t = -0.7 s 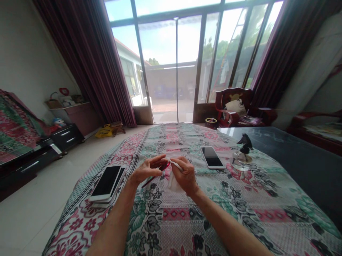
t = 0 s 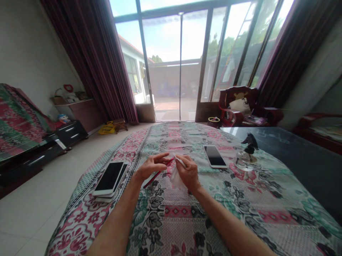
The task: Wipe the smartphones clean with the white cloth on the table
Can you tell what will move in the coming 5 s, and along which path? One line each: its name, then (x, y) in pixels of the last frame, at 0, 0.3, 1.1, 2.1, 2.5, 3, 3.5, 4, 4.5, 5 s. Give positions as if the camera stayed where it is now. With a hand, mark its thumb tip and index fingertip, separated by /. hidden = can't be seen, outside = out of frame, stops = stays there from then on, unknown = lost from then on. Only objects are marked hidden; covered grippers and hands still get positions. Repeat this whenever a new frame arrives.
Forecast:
dark smartphone with red edges: (158, 171) (158, 171) (169, 175) (164, 173) (161, 167) stops
white cloth: (177, 178) (180, 178) (185, 172) (188, 170) (187, 171) (181, 176) (177, 180) stops
left hand: (166, 168)/(170, 154) (167, 162)/(160, 152) (159, 179)/(167, 160) (171, 182)/(177, 164) (163, 174)/(169, 155) stops
right hand: (177, 161)/(173, 156) (179, 160)/(176, 156) (187, 156)/(184, 153) (190, 155)/(188, 153) (189, 155)/(186, 153) (179, 158)/(176, 156) (174, 161)/(170, 158) stops

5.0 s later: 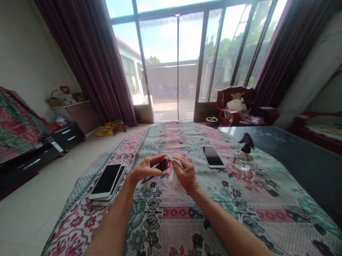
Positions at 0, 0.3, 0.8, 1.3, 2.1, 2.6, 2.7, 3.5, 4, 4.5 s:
dark smartphone with red edges: (157, 169) (156, 168) (156, 167) (157, 168) (160, 164) (161, 166) (161, 166) (161, 173) (156, 172) (156, 175)
white cloth: (176, 182) (180, 178) (175, 180) (175, 181) (193, 180) (192, 207) stops
left hand: (160, 174)/(165, 155) (157, 173)/(163, 154) (156, 173)/(163, 155) (159, 174)/(165, 155) (164, 170)/(164, 152) (166, 172)/(166, 153) (166, 172)/(167, 153) (172, 181)/(175, 168) (167, 168)/(162, 158) (151, 167)/(152, 170)
right hand: (173, 162)/(169, 161) (180, 161)/(177, 160) (173, 161)/(168, 159) (173, 161)/(168, 160) (178, 168)/(174, 170) (178, 163)/(175, 161) (178, 162)/(175, 159) (181, 164)/(176, 162) (178, 164)/(174, 161) (172, 172)/(167, 175)

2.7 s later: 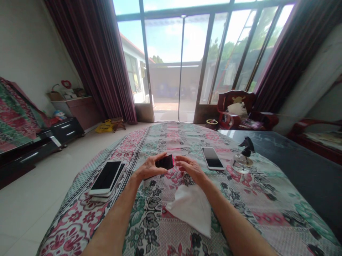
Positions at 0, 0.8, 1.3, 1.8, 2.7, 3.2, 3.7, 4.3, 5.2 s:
dark smartphone with red edges: (162, 165) (161, 172) (156, 171) (156, 174) (167, 166) stops
white cloth: (192, 207) (192, 207) (192, 207) (192, 207) (192, 207) (192, 207) (192, 207) (185, 193) (176, 178)
left hand: (166, 171)/(168, 153) (172, 181)/(176, 168) (167, 168)/(162, 158) (152, 166)/(152, 169) (159, 167)/(161, 163) (159, 166)/(161, 164) unknown
right hand: (179, 162)/(175, 159) (181, 165)/(176, 162) (178, 164)/(175, 160) (172, 171)/(167, 175) (177, 167)/(173, 167) (175, 170)/(174, 173) (172, 204)/(174, 188) (175, 175)/(173, 175) (168, 161)/(165, 161)

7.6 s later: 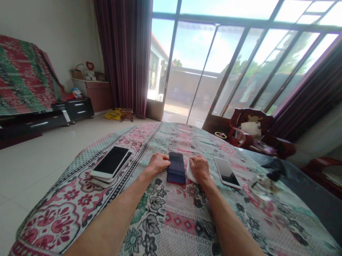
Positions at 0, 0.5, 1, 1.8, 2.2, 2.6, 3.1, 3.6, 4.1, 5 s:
dark smartphone with red edges: (176, 168) (171, 169) (177, 168) (174, 167) (176, 168) (175, 167) (174, 166) (176, 168) (178, 169) (191, 159)
white cloth: (191, 173) (179, 178) (190, 179) (187, 192) (193, 192) (189, 192) (185, 189) (229, 191) (228, 197) (228, 197)
right hand: (191, 159)/(188, 162) (172, 160)/(171, 165) (188, 163)/(186, 167) (178, 170)/(176, 175) (187, 168)/(185, 171) (183, 168)/(181, 172) (180, 167)/(180, 172) (191, 168)/(187, 166) (179, 185)/(182, 166) (192, 175)/(197, 158)

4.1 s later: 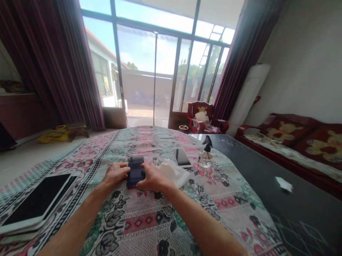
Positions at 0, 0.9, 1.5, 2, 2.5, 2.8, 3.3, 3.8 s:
dark smartphone with red edges: (136, 172) (146, 157) (182, 155) stops
right hand: (138, 187)/(141, 167) (149, 172)/(151, 155) (185, 165)/(188, 154) (186, 165)/(187, 156) (186, 165)/(188, 158) (186, 165)/(188, 159) (187, 166)/(188, 159) (190, 163)/(191, 158)

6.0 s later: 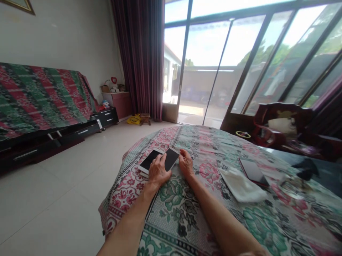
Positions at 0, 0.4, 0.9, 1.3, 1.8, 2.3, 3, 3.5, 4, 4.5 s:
white cloth: (242, 186) (242, 186) (257, 191) (256, 192) (256, 191) (258, 191) (256, 191) (255, 191) (246, 182) (248, 183)
white smartphone: (169, 160) (191, 173) (212, 179) (215, 181) (211, 179) (216, 181) (219, 180) stops
left hand: (169, 169)/(166, 154) (190, 184)/(184, 163) (209, 186)/(200, 167) (210, 177)/(204, 169) (195, 172)/(199, 173) (201, 180)/(206, 173) (207, 196)/(208, 170) (207, 196)/(208, 169) unknown
right hand: (180, 155)/(179, 150) (200, 163)/(199, 160) (229, 176)/(226, 170) (224, 180)/(222, 174) (226, 179)/(222, 174) (233, 177)/(226, 174) (227, 176)/(222, 173) (230, 173)/(224, 170) (220, 172)/(217, 173) (222, 171)/(217, 168)

